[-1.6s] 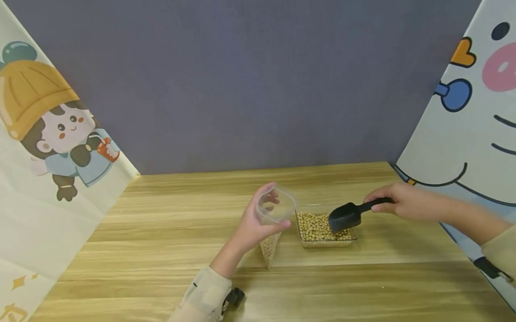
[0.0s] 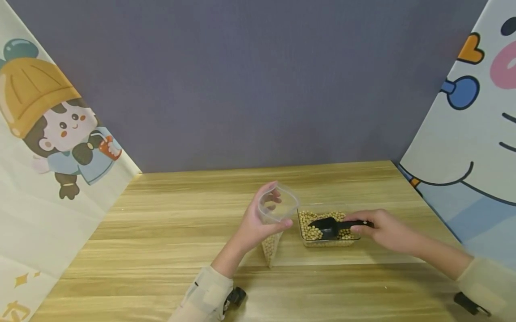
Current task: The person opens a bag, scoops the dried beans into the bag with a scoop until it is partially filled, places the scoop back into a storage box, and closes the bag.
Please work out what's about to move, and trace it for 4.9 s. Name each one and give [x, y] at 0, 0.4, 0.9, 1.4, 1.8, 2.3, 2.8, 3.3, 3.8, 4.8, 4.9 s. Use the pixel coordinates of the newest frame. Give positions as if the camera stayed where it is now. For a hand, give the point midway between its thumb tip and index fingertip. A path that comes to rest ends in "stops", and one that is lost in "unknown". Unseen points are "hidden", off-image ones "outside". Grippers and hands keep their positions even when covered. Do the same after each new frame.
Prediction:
black plastic scoop: [331, 226] [336, 220] [337, 202] [324, 175] [308, 175] [299, 187] [295, 193] [318, 180] [358, 195] [344, 210] [343, 210]
right hand: [350, 225] [362, 219] [364, 202] [355, 174] [339, 170] [327, 178] [320, 184] [347, 170] [381, 188] [362, 207] [362, 206]

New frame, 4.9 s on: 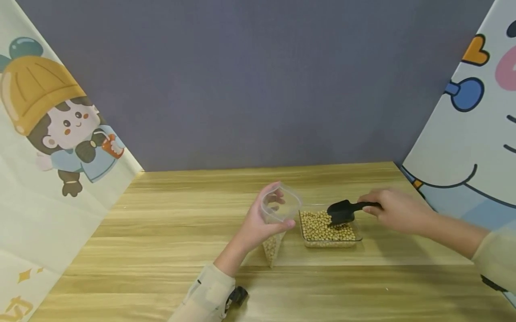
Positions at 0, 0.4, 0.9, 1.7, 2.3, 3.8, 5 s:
black plastic scoop: [344, 211] [336, 216] [328, 221] [324, 226] [327, 220] [303, 178] [332, 170]
right hand: [364, 208] [358, 214] [348, 220] [345, 222] [348, 218] [330, 168] [363, 161]

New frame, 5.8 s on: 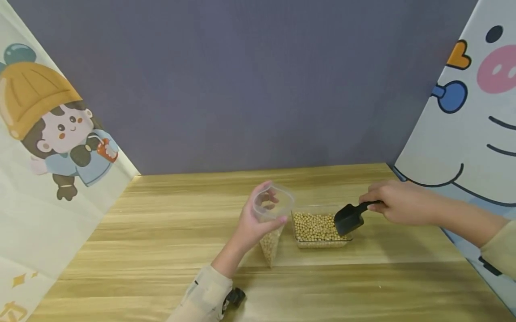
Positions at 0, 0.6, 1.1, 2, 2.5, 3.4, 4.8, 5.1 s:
black plastic scoop: [351, 217] [337, 226] [324, 227] [325, 223] [327, 186] [296, 182] [338, 214] [331, 217]
right hand: [368, 209] [356, 220] [343, 225] [348, 221] [354, 186] [322, 174] [356, 206] [350, 211]

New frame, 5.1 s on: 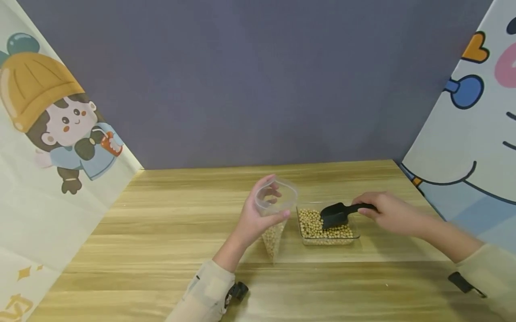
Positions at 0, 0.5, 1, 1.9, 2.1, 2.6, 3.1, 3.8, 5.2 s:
black plastic scoop: [338, 215] [328, 218] [325, 224] [329, 212] [332, 209] [336, 189] [328, 169] [305, 178] [304, 187]
right hand: [357, 209] [349, 213] [344, 221] [353, 212] [357, 208] [364, 189] [358, 167] [332, 168] [335, 183]

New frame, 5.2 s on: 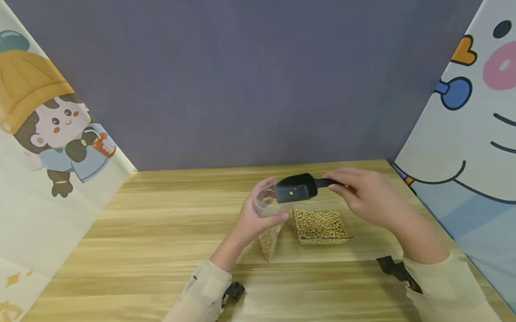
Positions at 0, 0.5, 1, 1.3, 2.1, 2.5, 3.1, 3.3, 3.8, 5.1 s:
black plastic scoop: [300, 187] [323, 181] [323, 174] [307, 185] [308, 186] [333, 176] [346, 210] [347, 210] [343, 219] [328, 225]
right hand: [330, 183] [355, 181] [355, 174] [337, 178] [337, 178] [362, 172] [365, 204] [368, 205] [360, 211] [350, 222]

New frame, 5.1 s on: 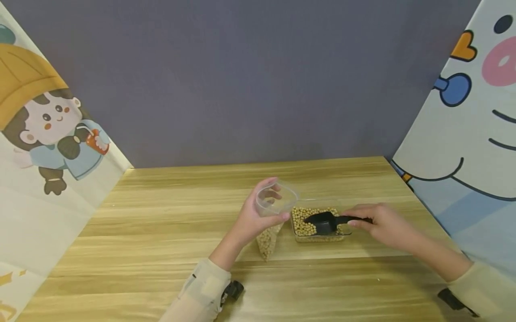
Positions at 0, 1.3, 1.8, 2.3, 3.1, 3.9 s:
black plastic scoop: [326, 223] [315, 220] [311, 224] [317, 214] [306, 179] [312, 166]
right hand: [348, 220] [338, 223] [333, 225] [341, 216] [333, 172] [342, 162]

